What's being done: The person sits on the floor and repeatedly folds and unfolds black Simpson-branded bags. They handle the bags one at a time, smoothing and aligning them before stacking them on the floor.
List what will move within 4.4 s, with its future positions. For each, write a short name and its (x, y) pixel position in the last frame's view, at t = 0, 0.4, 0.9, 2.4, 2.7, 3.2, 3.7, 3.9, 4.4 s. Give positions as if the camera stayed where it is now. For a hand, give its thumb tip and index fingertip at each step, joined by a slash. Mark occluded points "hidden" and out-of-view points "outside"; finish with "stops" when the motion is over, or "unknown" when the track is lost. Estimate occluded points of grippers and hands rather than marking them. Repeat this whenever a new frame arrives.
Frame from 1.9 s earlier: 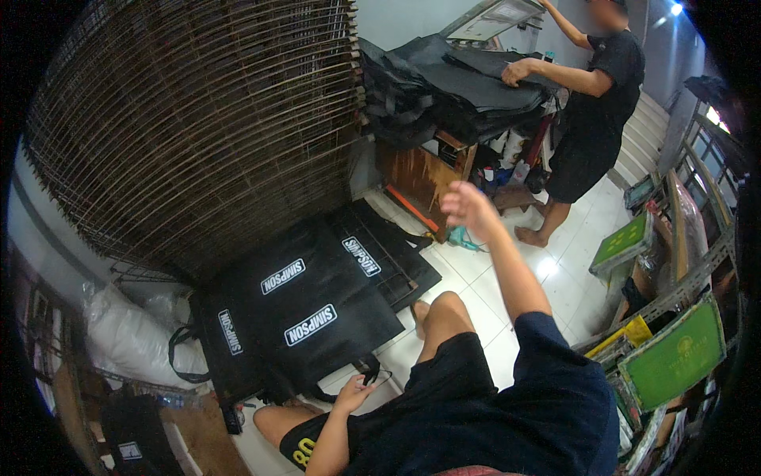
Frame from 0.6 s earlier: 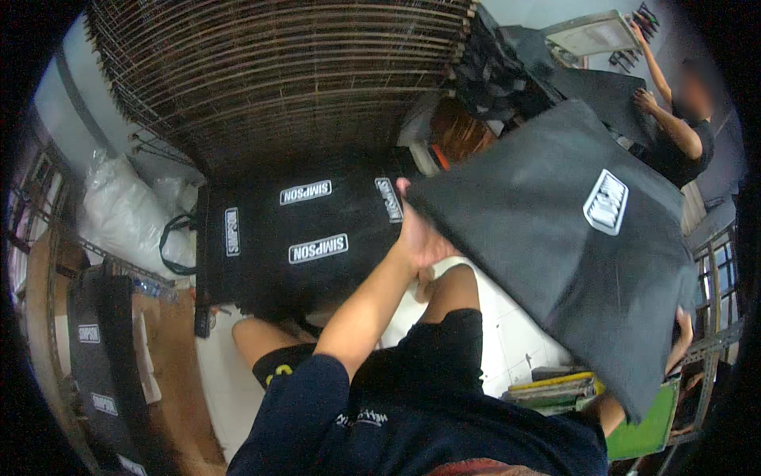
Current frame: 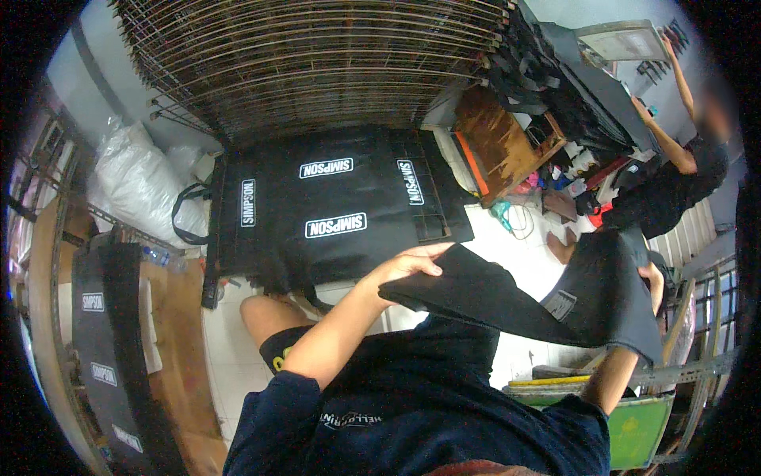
black Simpson tote bag: (547, 303) (496, 226) (445, 171) (412, 192) stops
left hand: (436, 272)/(463, 247) (382, 224)/(383, 180) (382, 224)/(373, 186) (377, 246)/(372, 241) (376, 249)/(371, 239) (376, 251)/(369, 238) (393, 313)/(388, 297) (390, 333)/(384, 313) (398, 335)/(381, 326)
right hand: (648, 267)/(633, 256) (605, 201)/(587, 178) (511, 193)/(508, 194) (474, 220)/(475, 218) (474, 223)/(476, 220) (467, 221)/(480, 220) (489, 209)/(492, 207) (462, 233)/(464, 224) (416, 281)/(417, 272)

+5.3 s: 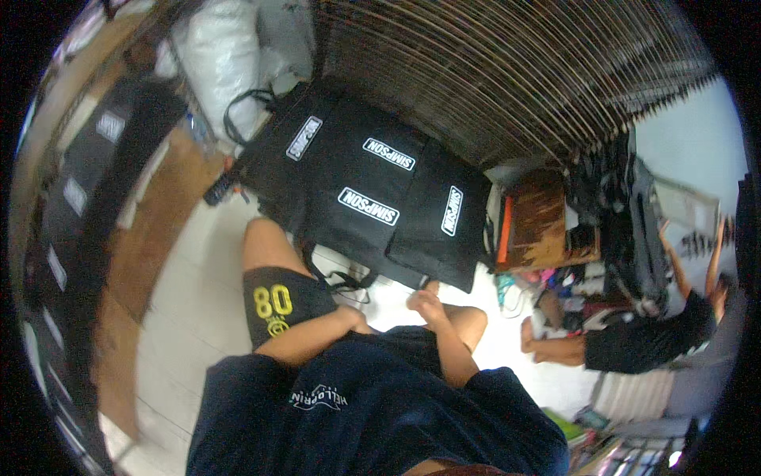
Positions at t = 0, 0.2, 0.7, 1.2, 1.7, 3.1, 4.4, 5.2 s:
left hand: (374, 337)/(363, 324) (372, 336)/(360, 328) (367, 327)/(362, 317) (373, 326)/(368, 311) (373, 326)/(367, 309) (375, 327)/(368, 311) (373, 328)/(367, 309) (384, 323)/(377, 305)
right hand: (418, 304)/(416, 292) (401, 295)/(404, 288) (408, 293)/(412, 289) (393, 295)/(397, 287) (388, 293)/(392, 285) (390, 294)/(394, 285) (386, 292)/(391, 283) (400, 290)/(402, 280)

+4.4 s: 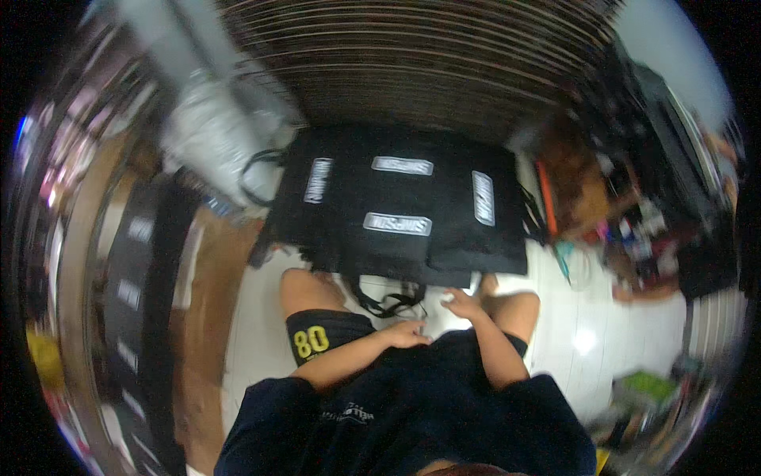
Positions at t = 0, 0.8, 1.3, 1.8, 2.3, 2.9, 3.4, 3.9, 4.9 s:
black Simpson tote bag: hidden hidden hidden hidden hidden hidden (676, 148) (707, 222) (610, 471)
left hand: (430, 342)/(424, 324) (440, 335)/(433, 318) (440, 337)/(434, 321) (427, 337)/(423, 319) (421, 340)/(417, 322) (422, 336)/(417, 319) (425, 336)/(419, 321) (423, 304)/(420, 292) (603, 360)/(603, 354)
right hand: (439, 303)/(443, 292) (453, 297)/(454, 286) (455, 300)/(456, 290) (435, 300)/(440, 290) (466, 277)/(467, 267) (713, 231)/(694, 208) (716, 170)/(695, 167) unknown

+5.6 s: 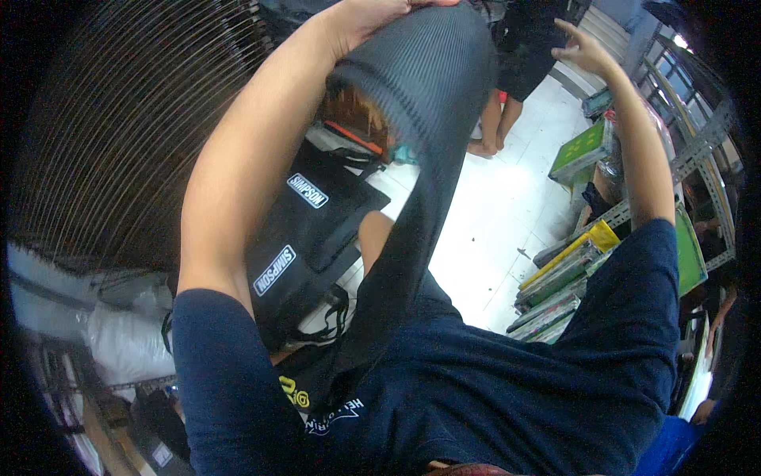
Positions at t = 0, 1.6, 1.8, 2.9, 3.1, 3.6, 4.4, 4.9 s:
black Simpson tote bag: (422, 143) (175, 353) (173, 340) (210, 312) stops
left hand: (446, 1)/(463, 25) (126, 406)/(125, 398) (132, 387)/(131, 380) (208, 362)/(191, 358) (211, 364)/(192, 358) (206, 362)/(197, 358) (197, 354)/(189, 354) (197, 355)/(191, 357)
right hand: (556, 55)/(555, 22) (202, 291)/(184, 273) (192, 283)/(178, 271) (266, 307)/(252, 287) (267, 306)/(255, 287) (268, 304)/(262, 294) stops

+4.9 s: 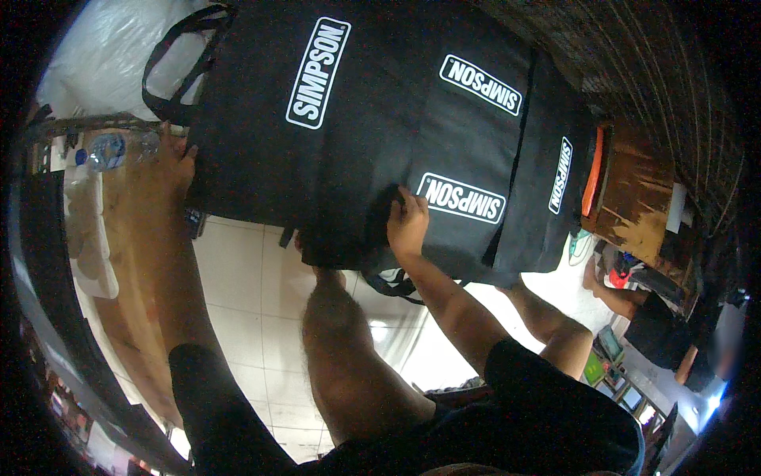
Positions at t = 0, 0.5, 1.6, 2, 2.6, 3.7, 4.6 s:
black Simpson tote bag: (309, 101) (312, 101) (322, 83) stops
hinged wire drying rack shelf: hidden hidden outside (459, 54) (427, 111) (444, 104) (444, 104)
left hand: (189, 143)/(172, 129) (193, 143)/(174, 126) (414, 395)/(402, 386) (369, 395)/(358, 390) (350, 394)/(329, 382) (350, 369)/(335, 358) (468, 375)/(467, 344)
right hand: (397, 204)/(402, 188) (399, 206)/(403, 191) (711, 168)/(719, 161) (626, 230)/(631, 225) (471, 252)/(484, 240) (526, 298)/(535, 285) (575, 335)/(559, 320)

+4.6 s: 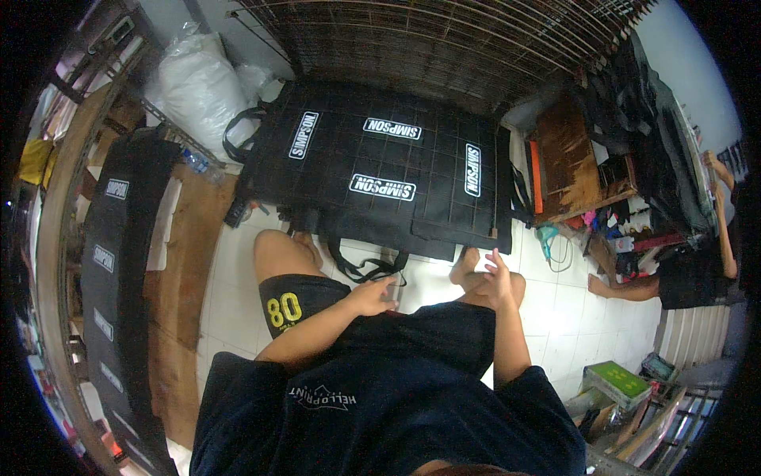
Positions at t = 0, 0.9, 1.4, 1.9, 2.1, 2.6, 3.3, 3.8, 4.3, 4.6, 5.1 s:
black Simpson tote bag: hidden hidden hidden hidden hidden hidden (686, 155) (702, 184) (473, 146) (388, 231) (374, 215)
left hand: (396, 305)/(393, 278) (400, 301)/(395, 275) (401, 302)/(396, 278) (405, 303)/(401, 279) (403, 302)/(397, 276) (397, 297)/(393, 273) (624, 94)/(599, 119) (700, 104)/(692, 95) (300, 39)/outside (194, 186)/(216, 141) (199, 214)/(209, 179)
right hand: (496, 252)/(488, 257) (498, 254)/(493, 254) (484, 251)/(485, 252) (483, 253)/(488, 254) (482, 260)/(488, 258) (533, 234)/(541, 228) (683, 164)/(677, 158) (613, 273)/(596, 245) (599, 302)/(596, 295) (568, 297)/(564, 289) (555, 269)/(551, 254)

